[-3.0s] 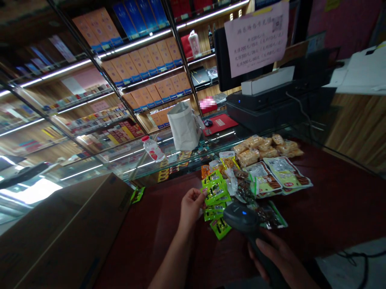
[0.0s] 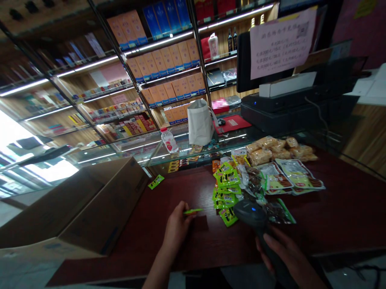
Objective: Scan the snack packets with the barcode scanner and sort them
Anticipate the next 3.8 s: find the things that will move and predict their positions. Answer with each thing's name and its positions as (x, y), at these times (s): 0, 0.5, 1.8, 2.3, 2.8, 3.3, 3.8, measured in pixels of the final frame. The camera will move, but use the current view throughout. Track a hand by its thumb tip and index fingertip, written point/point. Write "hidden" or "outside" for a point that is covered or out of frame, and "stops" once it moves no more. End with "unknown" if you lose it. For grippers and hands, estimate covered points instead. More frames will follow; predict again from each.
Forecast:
black handheld barcode scanner: (256, 220) (264, 252) (276, 267) (283, 250) (295, 232) (295, 233) (292, 232)
small green snack packet: (193, 211) (202, 221) (219, 217) (224, 212) (231, 177) (235, 173) (236, 175)
left hand: (191, 214)/(188, 213) (196, 227)/(193, 214) (214, 225)/(209, 223) (223, 220)/(217, 220) (225, 185)/(220, 188) (240, 180)/(233, 183) (243, 185)/(238, 185)
right hand: (260, 233)/(258, 248) (275, 271)/(268, 283) outside (304, 280)/(287, 287) (308, 252)/(295, 263) (306, 250)/(294, 263) (302, 248)/(291, 263)

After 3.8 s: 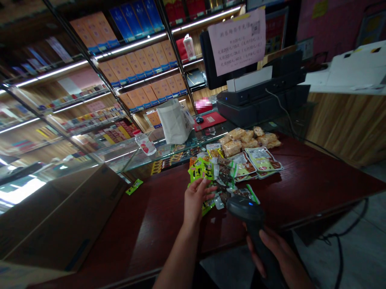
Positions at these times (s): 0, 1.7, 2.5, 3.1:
black handheld barcode scanner: (249, 215) (240, 213) (243, 225) (230, 236)
small green snack packet: (134, 187) (144, 200) (169, 220) (178, 217)
left hand: (208, 178)/(206, 180) (142, 207)/(143, 206) (169, 227)/(163, 218) (170, 224)/(166, 219)
right hand: (255, 228)/(247, 244) (247, 229)/(237, 237) (253, 241)/(243, 248) (240, 257)/(233, 269)

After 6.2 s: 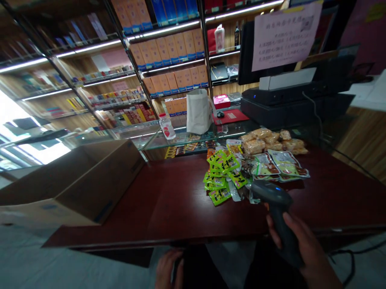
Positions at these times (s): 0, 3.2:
black handheld barcode scanner: (274, 201) (288, 204)
left hand: (181, 262)/(183, 250) (184, 264)/(193, 277)
right hand: (281, 212)/(269, 210) (293, 211)/(281, 207)

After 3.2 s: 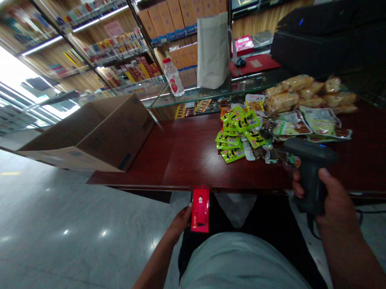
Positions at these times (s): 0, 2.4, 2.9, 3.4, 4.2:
left hand: (193, 204)/(200, 212) (201, 208)/(196, 213) (200, 191)/(194, 198) (202, 191)/(196, 197) (207, 207)/(196, 200)

